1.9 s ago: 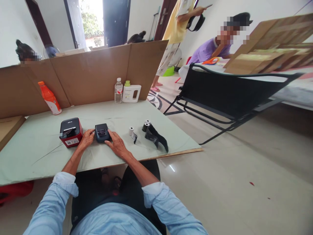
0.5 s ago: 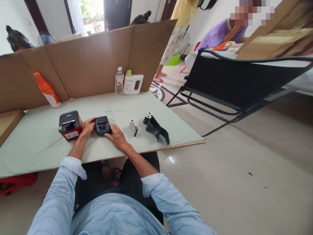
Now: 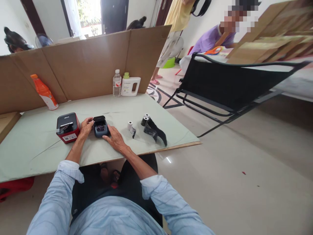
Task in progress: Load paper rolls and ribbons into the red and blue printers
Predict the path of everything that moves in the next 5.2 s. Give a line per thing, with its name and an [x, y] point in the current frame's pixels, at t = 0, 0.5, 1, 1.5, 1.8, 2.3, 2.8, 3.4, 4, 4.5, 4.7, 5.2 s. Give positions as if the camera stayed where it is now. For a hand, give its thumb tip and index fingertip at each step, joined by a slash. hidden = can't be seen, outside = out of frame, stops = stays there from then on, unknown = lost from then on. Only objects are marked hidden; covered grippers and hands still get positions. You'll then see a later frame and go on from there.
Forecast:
small black paper roll: [100, 128] [100, 128] [100, 126] [99, 123] stops
left hand: [94, 122]/[94, 118] [95, 130]/[95, 119] [97, 127]/[95, 119] [98, 123]/[96, 120] [98, 121]/[96, 121] [98, 121]/[97, 118] [96, 122]/[98, 120] [97, 120]/[99, 120] stops
right hand: [104, 136]/[105, 124] [104, 135]/[105, 124] [103, 130]/[102, 123] [102, 126]/[100, 119] [101, 124]/[100, 118] [101, 123]/[99, 117] [102, 122]/[98, 118] [100, 120]/[97, 120] [99, 120]/[101, 124] [100, 119]/[103, 123] stops

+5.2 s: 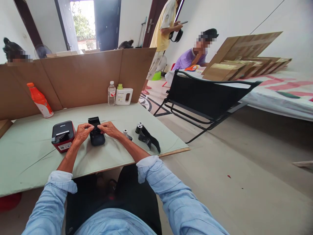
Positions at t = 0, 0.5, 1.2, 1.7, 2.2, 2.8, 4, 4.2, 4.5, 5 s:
small black paper roll: [96, 129] [95, 128] [95, 128] [95, 129] [95, 128] [96, 125] [106, 129] [106, 130] [105, 131] [104, 137]
left hand: [94, 127]/[94, 129] [93, 126]/[93, 129] [93, 127]/[93, 129] [94, 128]/[93, 129] [96, 131]/[94, 132] [96, 129]/[95, 128] [104, 135]/[103, 133] [104, 136]/[102, 134] [103, 136]/[102, 134] [102, 137]/[104, 136]
right hand: [97, 126]/[101, 132] [96, 127]/[100, 131] [96, 127]/[100, 131] [96, 127]/[101, 131] [96, 125]/[99, 128] [95, 120]/[98, 123] [108, 125]/[110, 132] [108, 125]/[109, 132] [107, 127]/[107, 131] [109, 139]/[106, 139]

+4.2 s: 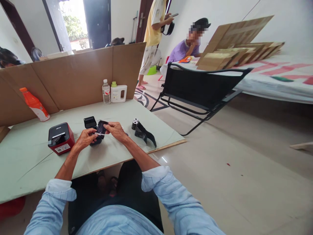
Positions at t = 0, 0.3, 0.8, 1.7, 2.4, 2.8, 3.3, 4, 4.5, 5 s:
small black paper roll: [101, 129] [101, 131] [100, 136] [105, 139] [109, 143] [110, 143] [111, 143] [112, 144] [112, 144] [113, 139]
left hand: [100, 136]/[99, 134] [99, 136]/[98, 134] [98, 137]/[100, 136] [100, 139]/[106, 138] [100, 143]/[106, 135] [98, 142]/[104, 137] [105, 140]/[109, 137] [108, 145]/[109, 144] [109, 146]/[109, 146] [106, 141]/[109, 141]
right hand: [102, 125]/[105, 131] [102, 127]/[103, 131] [104, 138]/[102, 139] [111, 146]/[108, 145] [113, 142]/[112, 144] [114, 141]/[113, 144] [114, 141]/[113, 143] [114, 141]/[113, 144] [114, 142]/[113, 144] [117, 138]/[115, 140]

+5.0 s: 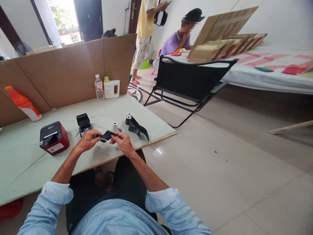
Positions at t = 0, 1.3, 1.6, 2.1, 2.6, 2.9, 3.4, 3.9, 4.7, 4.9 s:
small black paper roll: [107, 136] [118, 121] [118, 122] stops
white paper roll with black smudges: [115, 127] [115, 127] [115, 127] [116, 127] [116, 130] [115, 135] [113, 145] [93, 133] [91, 133] [95, 137]
left hand: [99, 139]/[103, 138] [114, 118]/[120, 117] [113, 120]/[118, 119] [113, 124]/[117, 122] [112, 127]/[116, 127] [110, 134]/[113, 133] [109, 149]/[110, 148] [90, 137]/[93, 135] [86, 135]/[87, 131] [91, 139]/[91, 132]
right hand: [110, 135]/[109, 137] [125, 129]/[123, 132] [123, 131]/[122, 131] [117, 134]/[120, 132] [120, 133]/[118, 131] [117, 131]/[116, 135] [111, 139]/[112, 144] [95, 131]/[95, 136] [89, 138]/[88, 134] [91, 141]/[92, 142]

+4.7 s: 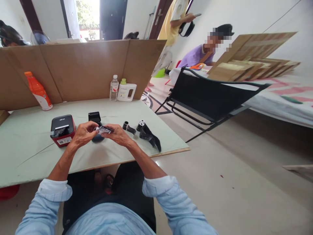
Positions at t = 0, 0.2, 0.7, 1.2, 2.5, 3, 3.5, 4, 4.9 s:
white paper roll with black smudges: [102, 131] [107, 135] [116, 144] [117, 147] [119, 150] [119, 150] [120, 151] [120, 151] [115, 155]
left hand: [98, 131]/[99, 128] [104, 137]/[104, 130] [111, 149]/[116, 138] [108, 151]/[117, 141] [111, 152]/[121, 143] [111, 152]/[121, 142] [113, 155]/[119, 137] [112, 155]/[122, 139] [111, 160]/[118, 143]
right hand: [101, 135]/[100, 131] [103, 139]/[103, 140] [110, 144]/[107, 142] [108, 147]/[107, 147] [113, 150]/[109, 147] [113, 150]/[110, 149] [118, 151]/[109, 144] [116, 151]/[110, 150] [111, 156]/[107, 159]

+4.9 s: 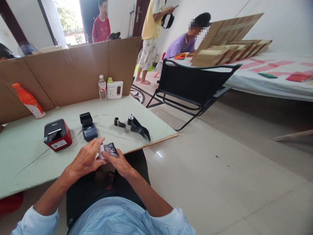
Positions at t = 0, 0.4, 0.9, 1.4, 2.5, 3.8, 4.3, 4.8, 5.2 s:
white paper roll with black smudges: [105, 151] [100, 153] [89, 124] [89, 126] [89, 127] hidden hidden hidden hidden
left hand: [103, 157]/[107, 140] [98, 152]/[100, 151] [86, 126]/[87, 124] [88, 128]/[88, 126] [85, 130]/[89, 130] [84, 128]/[87, 123] [92, 143]/[87, 127] stops
right hand: [101, 152]/[100, 156] [98, 154]/[99, 159] [92, 123]/[90, 125] [94, 124]/[89, 124] [93, 124]/[89, 124] [94, 135]/[91, 134] [93, 141]/[93, 126] stops

